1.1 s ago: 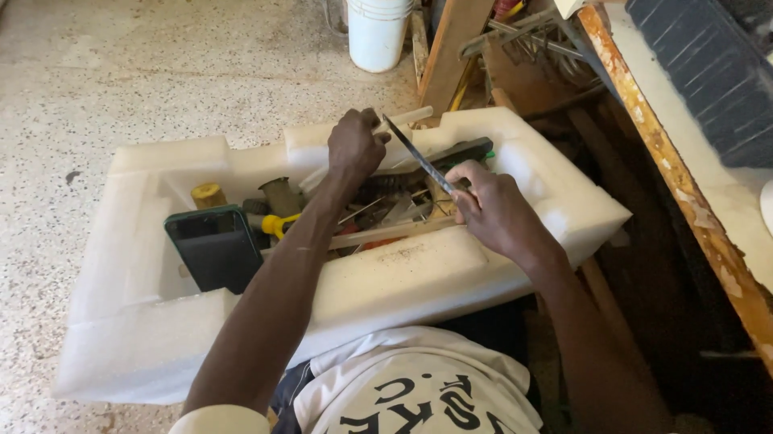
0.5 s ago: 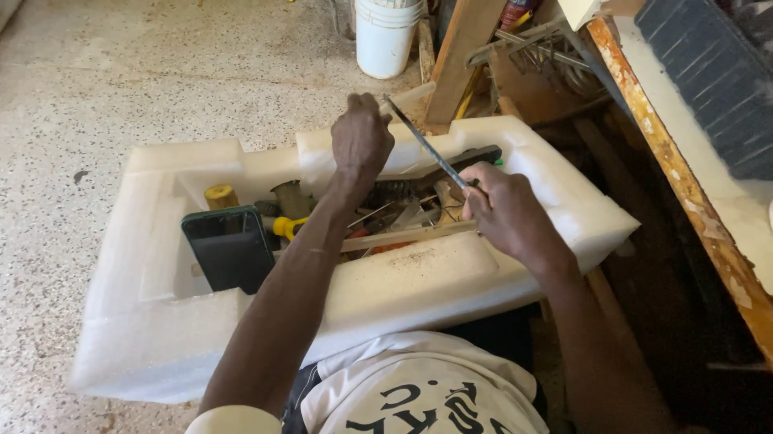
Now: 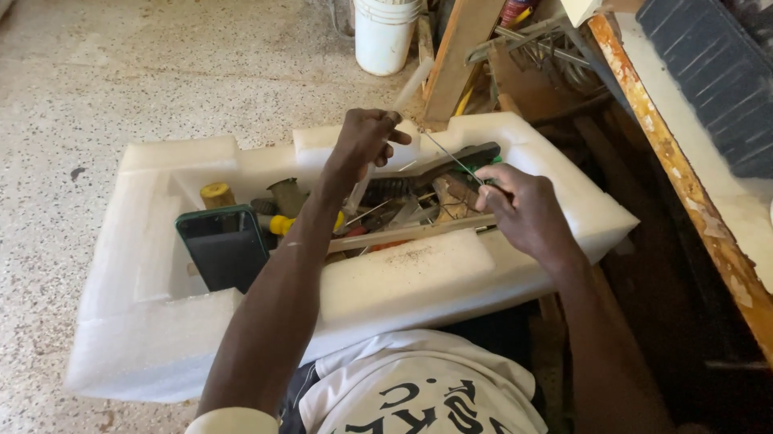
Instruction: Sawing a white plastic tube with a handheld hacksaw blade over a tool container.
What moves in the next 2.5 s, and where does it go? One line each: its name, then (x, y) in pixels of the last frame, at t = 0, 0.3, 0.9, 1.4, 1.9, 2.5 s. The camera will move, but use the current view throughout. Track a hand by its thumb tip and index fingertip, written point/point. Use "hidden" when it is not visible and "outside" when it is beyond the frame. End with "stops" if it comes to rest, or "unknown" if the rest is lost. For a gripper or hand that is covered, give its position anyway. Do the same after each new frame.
hacksaw blade: (465, 169) (502, 184) (490, 207) stops
white plastic tube: (390, 118) (373, 101) (395, 113) (384, 118) (386, 112) (393, 122)
left hand: (398, 116)/(400, 120) (384, 110)/(373, 99) (394, 123)/(394, 106) (379, 108)/(375, 101) (384, 107)/(381, 102) (395, 124)/(385, 113)
right hand: (488, 188)/(475, 173) (519, 198)/(502, 179) (443, 127)/(445, 101) (389, 123)/(398, 126) (395, 126)/(400, 132) (424, 104)/(432, 105)

